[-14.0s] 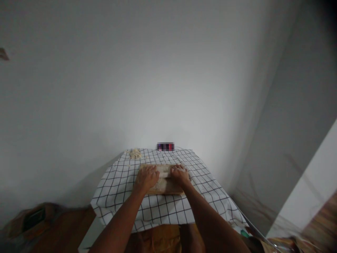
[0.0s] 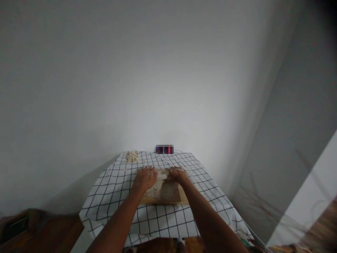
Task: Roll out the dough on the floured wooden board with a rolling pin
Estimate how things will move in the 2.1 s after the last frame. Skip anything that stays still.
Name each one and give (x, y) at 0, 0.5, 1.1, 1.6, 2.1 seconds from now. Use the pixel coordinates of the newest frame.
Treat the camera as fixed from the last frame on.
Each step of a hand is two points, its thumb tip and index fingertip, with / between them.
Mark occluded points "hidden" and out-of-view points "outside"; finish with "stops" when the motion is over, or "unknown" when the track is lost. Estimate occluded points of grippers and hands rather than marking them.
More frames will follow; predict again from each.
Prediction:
wooden rolling pin: (162, 176) (163, 182) (150, 191) (151, 182) (152, 174)
left hand: (154, 173)/(155, 169) (156, 184)/(158, 177) (137, 196)/(145, 189) (144, 177)/(146, 174) (145, 162)/(147, 163)

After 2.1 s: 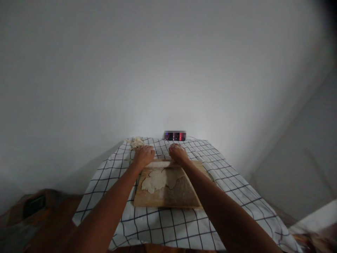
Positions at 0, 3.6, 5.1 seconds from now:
wooden rolling pin: (160, 164) (162, 162) (163, 170)
left hand: (152, 150)/(153, 151) (158, 148)/(154, 151) (155, 167)/(153, 170)
right hand: (171, 147)/(171, 149) (171, 148)/(171, 149) (175, 168)/(173, 167)

